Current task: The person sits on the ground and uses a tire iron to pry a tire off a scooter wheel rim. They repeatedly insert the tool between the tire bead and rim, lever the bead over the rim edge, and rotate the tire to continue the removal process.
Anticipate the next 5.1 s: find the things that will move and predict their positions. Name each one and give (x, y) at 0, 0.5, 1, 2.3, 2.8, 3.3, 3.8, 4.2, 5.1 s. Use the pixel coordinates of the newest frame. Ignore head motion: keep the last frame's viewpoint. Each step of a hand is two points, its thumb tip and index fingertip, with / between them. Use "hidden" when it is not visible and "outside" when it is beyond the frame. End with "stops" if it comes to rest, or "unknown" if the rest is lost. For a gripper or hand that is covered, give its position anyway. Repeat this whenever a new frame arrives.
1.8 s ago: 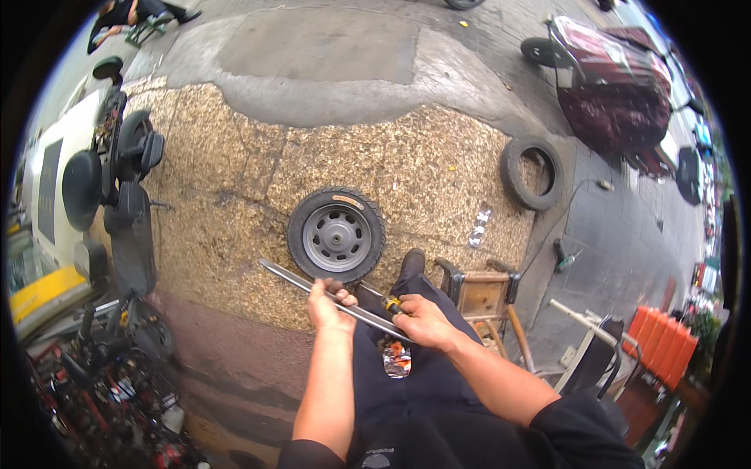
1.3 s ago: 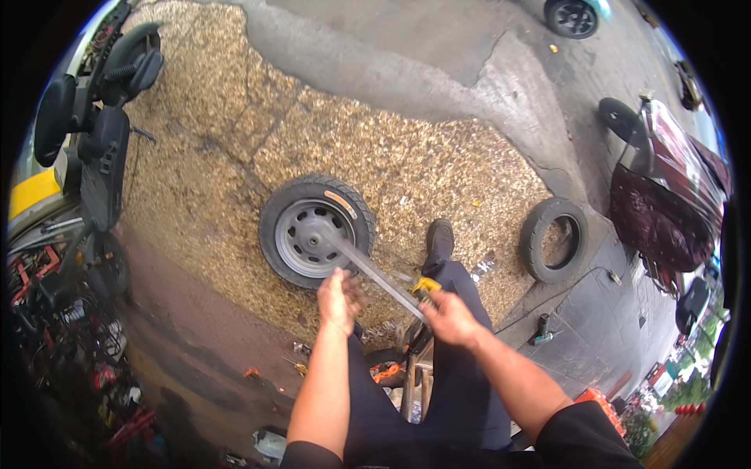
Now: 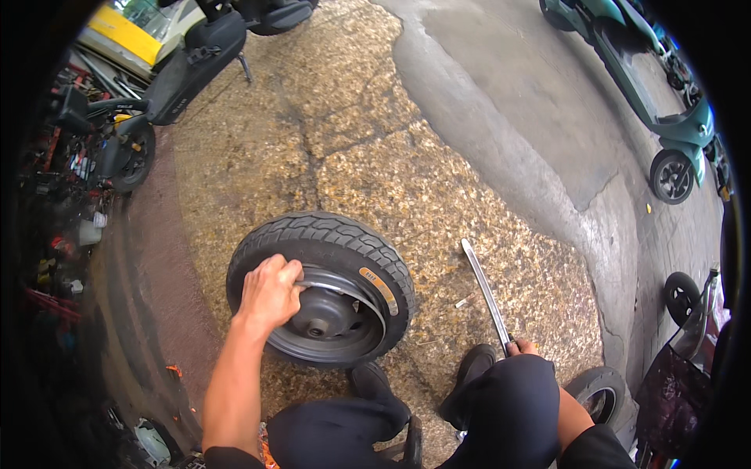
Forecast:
scooter wheel with black tire and grey rim: (320, 291) (285, 277) (281, 278) (290, 264) (286, 265) (297, 274) (294, 270) (307, 247) (325, 225)
long steel tire iron: (489, 300) (502, 305) (491, 265) (375, 326) (334, 359) (377, 371) (386, 369) (387, 326) (395, 321)
left hand: (296, 287)/(295, 279) (281, 306)/(274, 294) (287, 312)/(281, 304) (286, 303)/(277, 291) (275, 319)/(257, 307) (281, 330)/(274, 327) (278, 322)/(273, 314) (309, 321)/(288, 303) (316, 282)/(305, 261)
right hand: (507, 345)/(511, 354) (515, 340)/(518, 345) (545, 338)/(554, 318) (448, 388)/(472, 374) (401, 444)/(417, 415) (451, 460)/(456, 423) (495, 458)/(489, 417) (487, 419)/(484, 380) (505, 401)/(500, 363)

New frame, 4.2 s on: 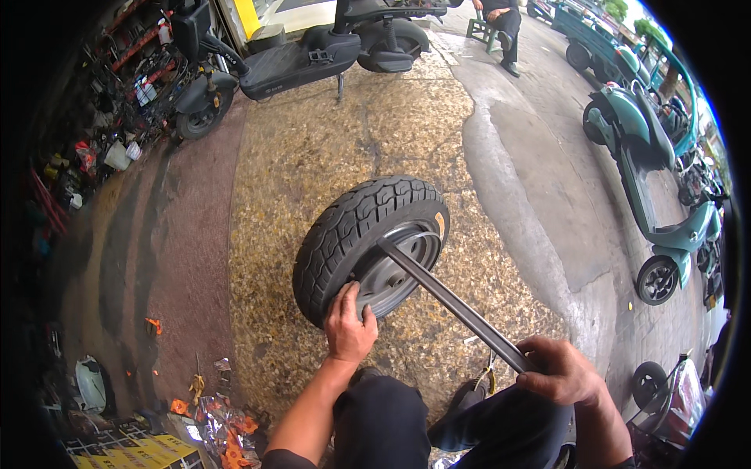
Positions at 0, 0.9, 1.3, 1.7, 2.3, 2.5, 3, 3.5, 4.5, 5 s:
scooter wheel with black tire and grey rim: (371, 251) (391, 238) (401, 231) (403, 223) (414, 220) (422, 222) stops
long steel tire iron: (455, 307) (477, 292) (472, 293) (468, 283) (467, 274) (460, 267) (455, 281) (440, 279) (442, 288) (461, 296)
yellow-handled pliers: (488, 373) (488, 373) (488, 373) (488, 373) (488, 373) (488, 373) (488, 373) (488, 373) (481, 366) (523, 282)
left hand: (364, 306)/(357, 283) (386, 274)/(386, 253) (392, 257)/(397, 239) (394, 239)/(398, 222) (430, 238)/(421, 230) (454, 247)/(452, 250) (462, 263)/(461, 270) (454, 271)/(451, 271) (456, 287)/(455, 284) (472, 282)/(473, 286)
right hand: (521, 382)/(517, 357) (542, 353)/(536, 332) (518, 362)/(519, 344) (503, 350)/(505, 333) (493, 335)/(494, 325) (492, 325)/(491, 312) (504, 335)/(512, 331) (467, 378)/(468, 383) (476, 375)/(484, 371) (522, 290)/(523, 295)

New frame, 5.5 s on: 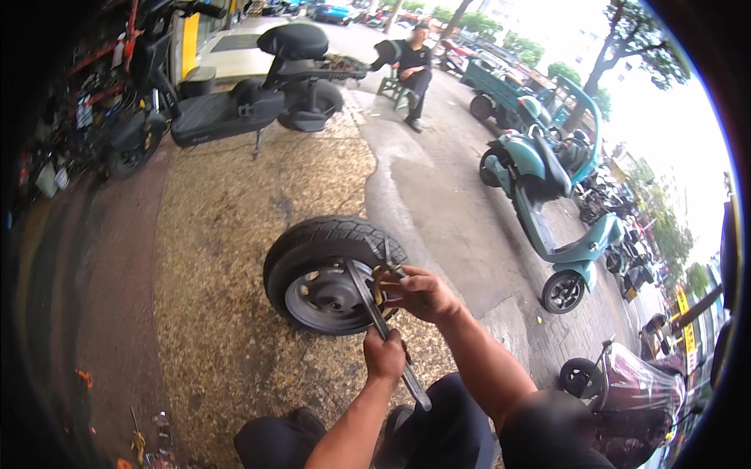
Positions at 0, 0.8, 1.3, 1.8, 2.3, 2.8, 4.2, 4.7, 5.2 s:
long steel tire iron: (385, 333) (392, 328) (396, 325) (393, 331) (396, 337) (393, 338) (333, 342) (304, 323) (328, 334)
yellow-handled pliers: (385, 272) (353, 260) (336, 253) (333, 257) (337, 256) (332, 259) (364, 274) (369, 281) (371, 281)
left hand: (395, 332)/(396, 336) (392, 321)/(392, 325) (402, 323)/(398, 325) (399, 327)/(396, 329) (403, 339)/(401, 340) (401, 338)/(398, 340) (344, 341)/(344, 341) (306, 319)/(320, 321) (337, 323)/(339, 327)
right hand: (402, 281)/(380, 271) (365, 258)/(375, 259) (353, 251)/(364, 252) (351, 258)/(365, 260) (362, 266)/(371, 268) (354, 268)/(368, 268) (353, 282)/(362, 292) (354, 290)/(364, 297) (358, 293)/(369, 296)

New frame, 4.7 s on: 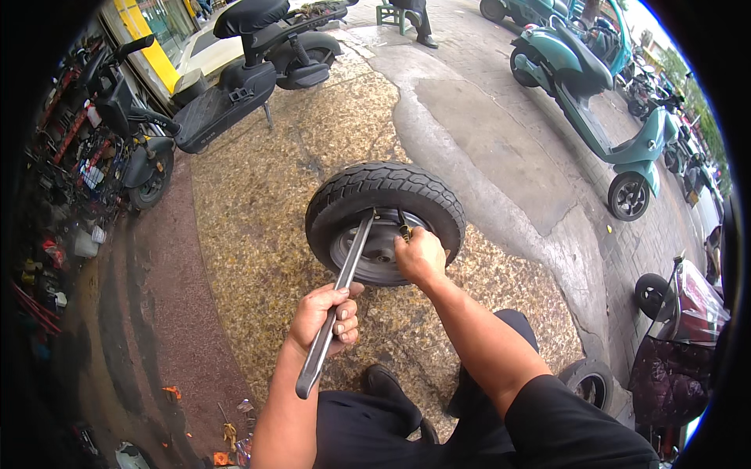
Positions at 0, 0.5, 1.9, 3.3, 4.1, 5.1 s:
scooter wheel with black tire and grey rim: (385, 224) (385, 224) (379, 218) (383, 217) (378, 215) (380, 209)
long steel tire iron: (340, 293) (368, 299) (372, 276) (362, 217) (368, 204) (329, 180)
yellow-handled pliers: (405, 229) (406, 228) (413, 196) (395, 189) (385, 181) (387, 174)
left hand: (341, 289)/(357, 287) (375, 286)/(380, 289) (391, 290)/(381, 284) (368, 256)/(353, 250) (393, 236)/(373, 235) (300, 199)/(299, 204)
right hand: (396, 239)/(409, 242) (400, 241)/(415, 240) (401, 193)/(413, 202) (413, 193)/(411, 200) (399, 185)/(400, 190) (400, 177)/(405, 187)

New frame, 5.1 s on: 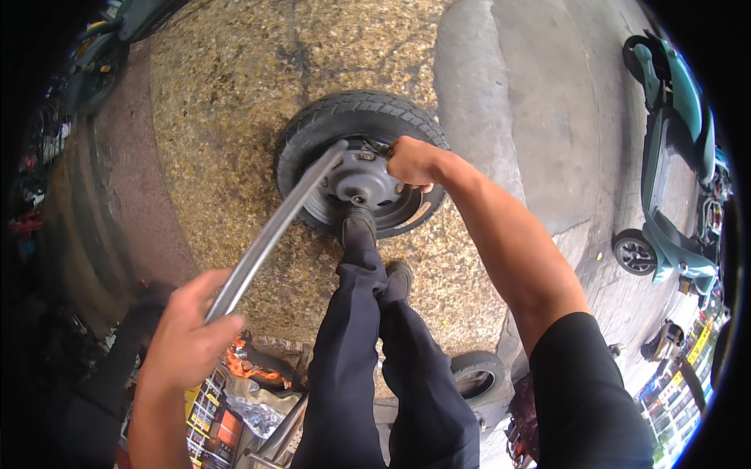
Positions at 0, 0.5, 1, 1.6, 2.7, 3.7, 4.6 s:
long steel tire iron: (272, 232) (265, 121) (279, 202) (328, 237) (341, 230) (328, 222) (319, 217)
left hand: (231, 332)/(233, 295) (245, 55)/(283, 57) (340, 217)/(339, 199) (353, 315)/(352, 297) (346, 315)/(344, 271) (324, 304)/(326, 261) (299, 301)/(306, 258)
right hand: (395, 168)/(398, 175) (391, 173)/(394, 182) (389, 172)/(392, 182) (393, 172)/(390, 174) (396, 165)/(391, 162) (398, 158)/(403, 161) (395, 159)/(403, 167)

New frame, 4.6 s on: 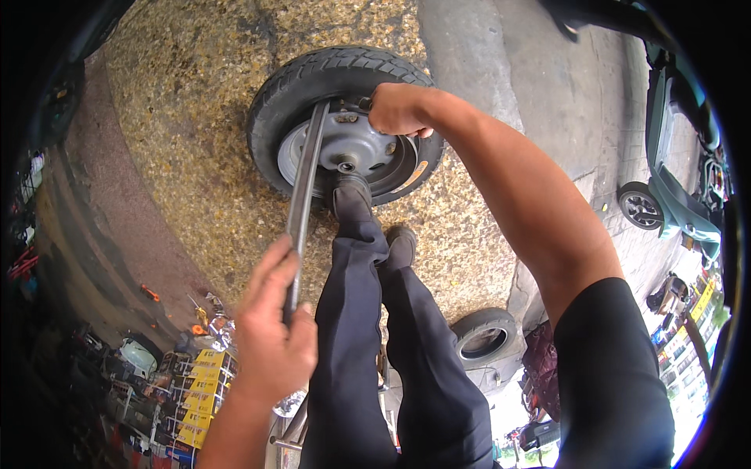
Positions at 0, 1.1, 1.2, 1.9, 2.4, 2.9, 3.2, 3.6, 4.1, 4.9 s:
scooter wheel with black tire and grey rim: (344, 128) (348, 129) (349, 128) (344, 129) (342, 132) (342, 134) (342, 138) (339, 148) (333, 158) (327, 158)
long steel tire iron: (303, 205) (295, 208) (299, 208) (324, 201) (317, 204) (299, 211) (305, 220) (313, 236) (308, 263) (320, 255)
yellow-handled pliers: (364, 104) (364, 102) (365, 101) (367, 102) (367, 108) (374, 113) (381, 127) (384, 144) (391, 153) (386, 153)
left hand: (295, 305)/(294, 256) (276, 311)/(290, 263) (283, 313)/(296, 267) (327, 309)/(324, 268) (320, 309)/(317, 278) (283, 311)/(285, 280) (290, 325)/(291, 298) (299, 335)/(293, 310) (294, 343)/(283, 336) (308, 340)/(298, 338)
right hand: (385, 120)/(395, 129) (383, 120)/(394, 129) (383, 120)/(395, 129) (383, 116)/(394, 123) (383, 121)/(394, 129) (393, 128)/(406, 138) (405, 145)/(411, 150) (415, 158)/(409, 161) (425, 166)/(421, 166) (404, 178)/(413, 177)

